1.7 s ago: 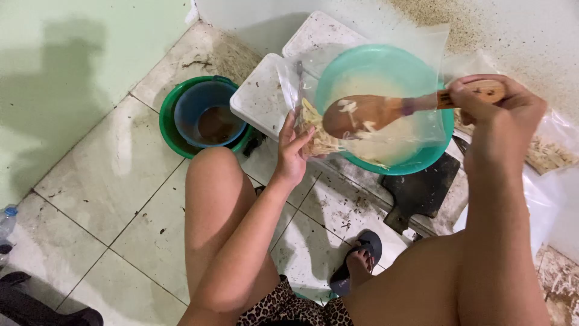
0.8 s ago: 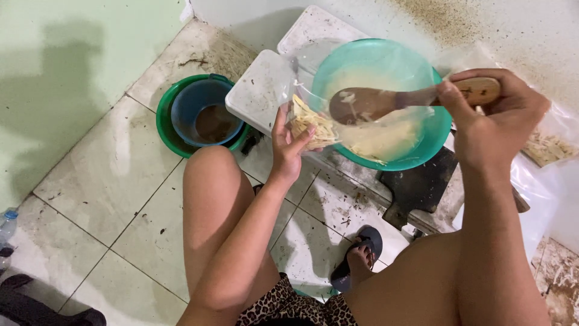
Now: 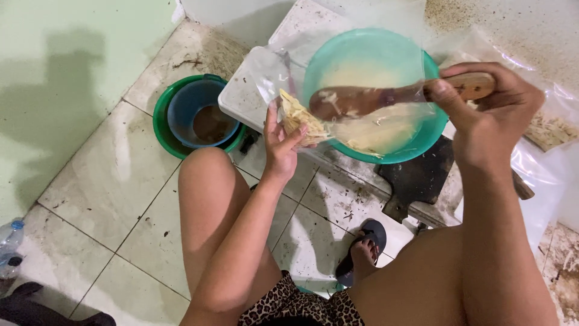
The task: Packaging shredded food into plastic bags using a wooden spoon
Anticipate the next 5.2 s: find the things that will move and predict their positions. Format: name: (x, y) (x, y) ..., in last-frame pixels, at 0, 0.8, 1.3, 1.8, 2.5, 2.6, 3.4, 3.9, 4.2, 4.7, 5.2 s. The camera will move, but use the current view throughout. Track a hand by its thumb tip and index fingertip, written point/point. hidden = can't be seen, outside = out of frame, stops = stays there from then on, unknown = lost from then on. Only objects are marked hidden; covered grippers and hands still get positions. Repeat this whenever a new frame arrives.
wooden spoon: (398, 95) (460, 106) (433, 88) (400, 74) (398, 115) (401, 117) (423, 125) (412, 130) (413, 128) (415, 123) (416, 123)
clear plastic bag with shredded food: (333, 81) (309, 71) (315, 26) (320, 14) (321, 25) (321, 25) (318, 42) (318, 43) (314, 46) stops
left hand: (302, 130)/(284, 95) (288, 116)/(266, 86) (291, 65)/(279, 31) (298, 63)/(284, 33) (292, 69)/(278, 36) (292, 68)/(278, 36) (289, 85)/(280, 45) (287, 77)/(272, 46) (284, 81)/(269, 53) (285, 94)/(276, 55) (286, 96)/(277, 58)
right hand: (430, 85)/(447, 77) (489, 101)/(500, 100) (452, 89)/(440, 79) (410, 71)/(405, 75) (410, 108)/(414, 114) (413, 109)/(418, 117) (436, 121)/(428, 117) (430, 127)/(421, 128) (433, 125)/(423, 126) (431, 124)/(422, 118) (432, 125)/(422, 118)

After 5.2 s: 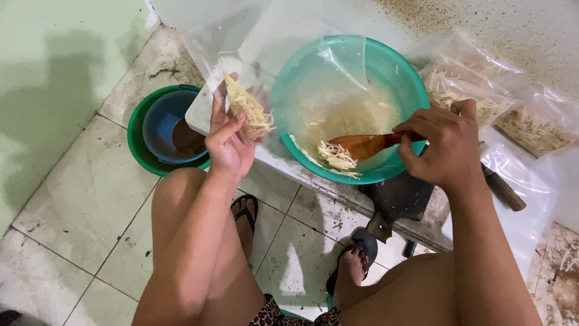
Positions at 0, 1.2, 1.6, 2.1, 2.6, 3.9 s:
wooden spoon: (391, 139) (427, 123) (440, 123) (457, 116) (476, 104) (287, 87)
clear plastic bag with shredded food: (274, 63) (268, 68) (283, 80) (288, 87) (293, 91) (281, 83)
left hand: (244, 118)/(233, 74) (240, 119)/(225, 76) (247, 123)/(228, 81) (253, 129)/(235, 87) (258, 130)/(241, 89) (246, 125)/(234, 94)
right hand: (408, 142)/(398, 134) (446, 116)/(436, 117) (462, 126)/(463, 117) (495, 129)/(483, 106) (515, 123)/(506, 90) (305, 86)/(321, 57)

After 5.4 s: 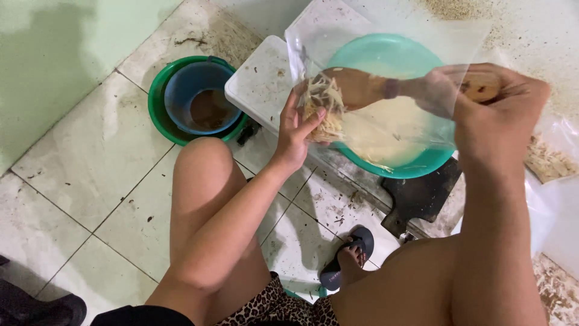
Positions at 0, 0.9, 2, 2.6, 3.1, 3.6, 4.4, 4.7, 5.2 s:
wooden spoon: (402, 88) (401, 89) (417, 97) (426, 77) (426, 87) (539, 115) (461, 118) (467, 119) (477, 121)
clear plastic bag with shredded food: (373, 81) (374, 80) (372, 77) (373, 77) (375, 81) (352, 80) (343, 75) (293, 53) (274, 89)
left hand: (324, 115)/(313, 79) (323, 113)/(313, 78) (321, 107)/(311, 76) (325, 108)/(317, 79) (326, 111)/(318, 80) (305, 98)/(310, 89) (302, 91)/(319, 86) (289, 97)/(304, 87) (291, 105)/(317, 97)
right hand: (433, 80)/(444, 73) (429, 82)/(442, 73) (452, 81)/(464, 84) (462, 74)/(468, 70) (469, 82)/(474, 76) (575, 130)/(575, 122) (480, 119)/(478, 114) unknown

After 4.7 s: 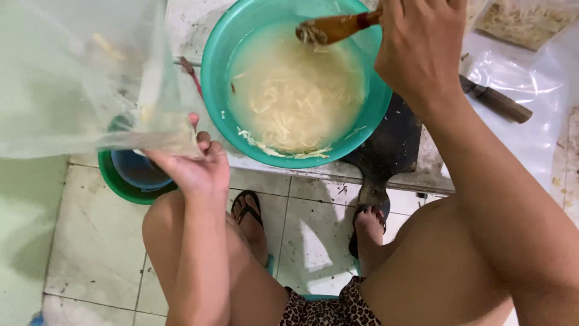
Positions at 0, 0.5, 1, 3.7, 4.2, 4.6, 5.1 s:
wooden spoon: (367, 27) (379, 22) (369, 75) (365, 91) (365, 91) (365, 91) (351, 92)
clear plastic bag with shredded food: (104, 91) (112, 144) (114, 129) (281, 13) (246, 29) (218, 50) (199, 63)
left hand: (135, 142)/(162, 108) (150, 144)/(180, 112) (187, 131)/(193, 109) (215, 64)/(234, 41) (207, 77)/(226, 55) (147, 85)/(166, 59) (132, 102)/(167, 76)

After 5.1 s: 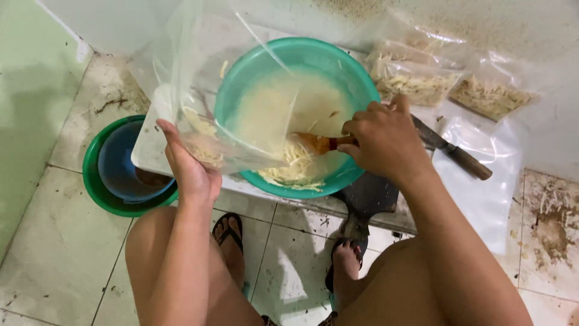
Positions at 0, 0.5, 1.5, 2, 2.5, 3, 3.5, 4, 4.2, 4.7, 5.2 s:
wooden spoon: (337, 143) (356, 126) (340, 146) (346, 140) (342, 146) (334, 147) (352, 139) (338, 145) (332, 147) (402, 117) (461, 72)
left hand: (161, 126)/(191, 109) (161, 129)/(192, 117) (163, 129)/(192, 117) (161, 130)/(191, 120) (161, 128)/(192, 122) (160, 129)/(190, 121) (159, 127)/(188, 117) (160, 125)/(191, 123) (162, 126)/(192, 126) (168, 131)/(194, 138) (165, 129)/(196, 131)
right hand: (345, 149)/(350, 134) (364, 128)/(368, 123) (352, 144)/(354, 145) (355, 135)/(358, 137) (346, 137)/(355, 143) (343, 144)/(349, 145) (363, 140)/(366, 139) (344, 142)/(351, 143) (338, 140)/(345, 144) (411, 119)/(412, 115) (483, 74)/(471, 70)

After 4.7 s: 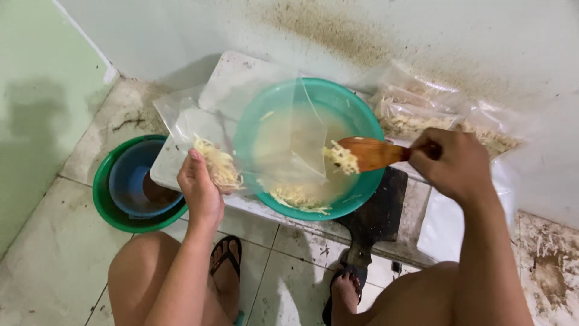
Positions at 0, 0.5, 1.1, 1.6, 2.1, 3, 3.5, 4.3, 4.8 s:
wooden spoon: (404, 154) (455, 119) (431, 135) (372, 139) (268, 162) (251, 166) (343, 155) (386, 131) (362, 119)
clear plastic bag with shredded food: (246, 134) (248, 136) (238, 130) (268, 139) (254, 144) (257, 142) (312, 109) (200, 103) (211, 102)
left hand: (192, 154)/(213, 162) (189, 151)/(215, 155) (178, 150)/(205, 155) (208, 156)/(230, 150) (196, 171)/(232, 163) (199, 166)/(233, 168) (248, 127)/(286, 128) (242, 122)/(271, 115) (246, 122)/(276, 112)
right hand: (412, 156)/(413, 153) (475, 122)/(464, 118) (449, 134)/(439, 129) (390, 139)/(388, 137) (294, 166)/(285, 139) (276, 165)/(273, 142) (373, 158)/(401, 131) (394, 137)/(404, 120) (367, 120)/(368, 115)

